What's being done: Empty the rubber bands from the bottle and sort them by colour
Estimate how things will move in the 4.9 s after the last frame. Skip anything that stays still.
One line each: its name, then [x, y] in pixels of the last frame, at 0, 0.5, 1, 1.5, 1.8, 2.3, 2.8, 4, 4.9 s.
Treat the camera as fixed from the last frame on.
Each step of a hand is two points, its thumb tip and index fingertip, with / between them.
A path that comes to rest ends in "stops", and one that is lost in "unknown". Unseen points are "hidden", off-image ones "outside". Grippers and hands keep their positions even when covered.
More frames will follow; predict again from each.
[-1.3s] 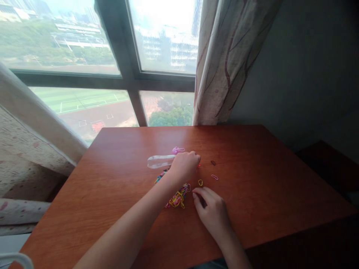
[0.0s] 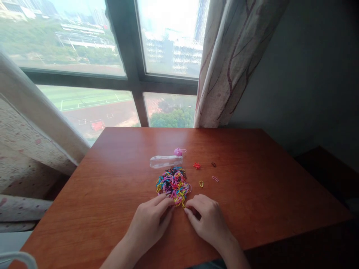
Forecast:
yellow rubber band: [183, 204] [189, 198] [202, 184] [202, 184] [202, 184] [202, 184] hidden hidden hidden
yellow rubber band: hidden [179, 210] [179, 210] [179, 210] [179, 210] [179, 210] hidden [202, 186] [202, 186]
pink rubber band: hidden hidden hidden hidden [178, 203] [178, 205] hidden [178, 206] [217, 181]
left hand: [170, 208]/[177, 207] [170, 207]/[176, 207] [170, 207]/[176, 207] [172, 209]/[176, 210] [173, 208]/[177, 208] [172, 208]/[177, 208] [194, 179]/[193, 183] [170, 207]/[174, 207] [170, 205]/[173, 207]
right hand: [189, 209]/[188, 213] [196, 200]/[194, 204] [207, 187]/[205, 189] [202, 192]/[199, 195] [202, 192]/[199, 195] [201, 194]/[198, 196] [197, 201]/[195, 205] [183, 209]/[183, 209] [220, 182]/[219, 185]

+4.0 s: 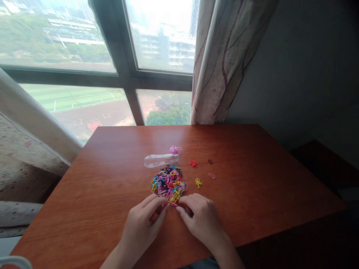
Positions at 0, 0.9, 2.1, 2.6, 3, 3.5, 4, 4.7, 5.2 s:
pink rubber band: [173, 205] [213, 178] stops
yellow rubber band: hidden hidden hidden hidden [177, 199] [181, 194] [198, 178] hidden hidden
left hand: [166, 206]/[170, 206] [166, 205]/[169, 207] [165, 206]/[169, 208] [165, 206]/[168, 205] [174, 205]/[173, 205] [178, 196]/[179, 194] [194, 179]/[193, 180] [167, 207]/[173, 207] [168, 208]/[173, 208]
right hand: [179, 208]/[179, 208] [216, 179]/[216, 182] [201, 183]/[199, 184] [201, 189]/[198, 190] [199, 191]/[196, 193] [198, 193]/[195, 195] [198, 195]/[193, 197] [190, 201]/[187, 202] [186, 202]/[182, 205]

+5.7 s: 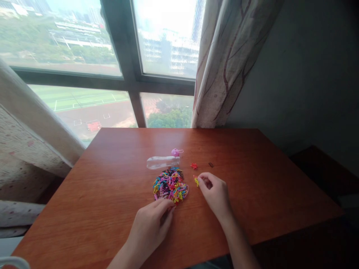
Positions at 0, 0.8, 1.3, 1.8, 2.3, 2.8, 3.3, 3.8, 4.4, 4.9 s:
red rubber band: [195, 177] [194, 166] hidden hidden hidden hidden hidden hidden hidden hidden
yellow rubber band: hidden [173, 204] [173, 204] [173, 204] [182, 194] [198, 180] hidden hidden hidden hidden
pink rubber band: hidden hidden hidden hidden [177, 213] [177, 213] [177, 213] [176, 213] [179, 210] [211, 182]
left hand: [170, 209]/[175, 210] [167, 206]/[171, 205] [170, 203]/[174, 201] [165, 203]/[168, 202] [179, 190]/[179, 192] [193, 180]/[193, 183] [172, 202]/[174, 203] [173, 216]/[174, 218] [171, 215]/[176, 215] [170, 214]/[176, 215]
right hand: [199, 179]/[198, 182] [195, 190]/[191, 192] [194, 198]/[190, 200] [194, 199]/[189, 200] [194, 200]/[189, 200] [195, 200]/[189, 202] [192, 202]/[187, 204] [190, 204]/[186, 207] [185, 212]/[180, 209] [214, 186]/[212, 184]

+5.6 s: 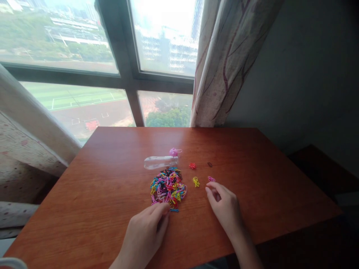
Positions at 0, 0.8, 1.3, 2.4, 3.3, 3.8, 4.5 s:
blue rubber band: [174, 211] [174, 213] [175, 210] [223, 171] [223, 170] hidden hidden
right hand: [209, 188]/[206, 187] [188, 202]/[184, 204] [182, 211]/[179, 215] [226, 174]/[225, 176] [225, 173]/[224, 173] [215, 169]/[211, 167] [206, 164]/[206, 162]

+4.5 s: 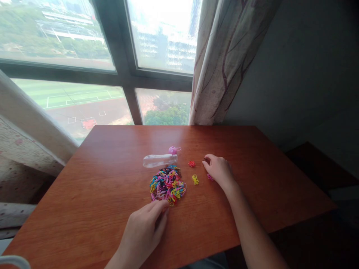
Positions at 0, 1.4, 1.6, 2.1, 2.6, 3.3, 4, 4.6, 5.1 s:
yellow rubber band: hidden [172, 204] [172, 204] [172, 204] [171, 203] [196, 181] [191, 185] stops
red rubber band: hidden hidden hidden hidden [176, 199] [175, 199] [175, 199] [175, 199] [194, 177]
left hand: [163, 211]/[170, 209] [166, 209]/[170, 207] [166, 208]/[170, 206] [164, 208]/[168, 203] [165, 209]/[167, 208] [191, 178]/[190, 183] [168, 200]/[171, 201] [166, 206]/[171, 206] [166, 206]/[171, 207]
right hand: [205, 162]/[205, 160] [189, 197]/[184, 199] [188, 197]/[184, 199] [188, 200]/[184, 201] [185, 205]/[180, 207] [187, 205]/[184, 211] [180, 206]/[179, 205] [181, 204]/[181, 208] [195, 181]/[193, 183]

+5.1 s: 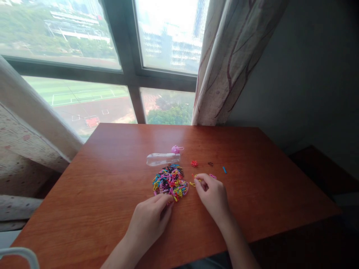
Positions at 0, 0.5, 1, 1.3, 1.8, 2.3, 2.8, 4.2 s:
red rubber band: [196, 176] [195, 165] [194, 164] hidden hidden hidden hidden hidden
yellow rubber band: [176, 199] [176, 199] [176, 199] [176, 199] [175, 197] [172, 196] [195, 178] hidden
left hand: [168, 204]/[173, 206] [168, 205]/[172, 206] [168, 204]/[172, 205] [168, 204]/[172, 204] [175, 202]/[174, 200] [167, 201]/[170, 198] [190, 183]/[190, 187] [163, 209]/[167, 208]
right hand: [197, 181]/[195, 182] [199, 171]/[196, 169] [197, 190]/[191, 185] [197, 192]/[191, 188] [196, 193]/[190, 191] [196, 193]/[189, 192] [189, 204]/[186, 209] [181, 202]/[177, 205]

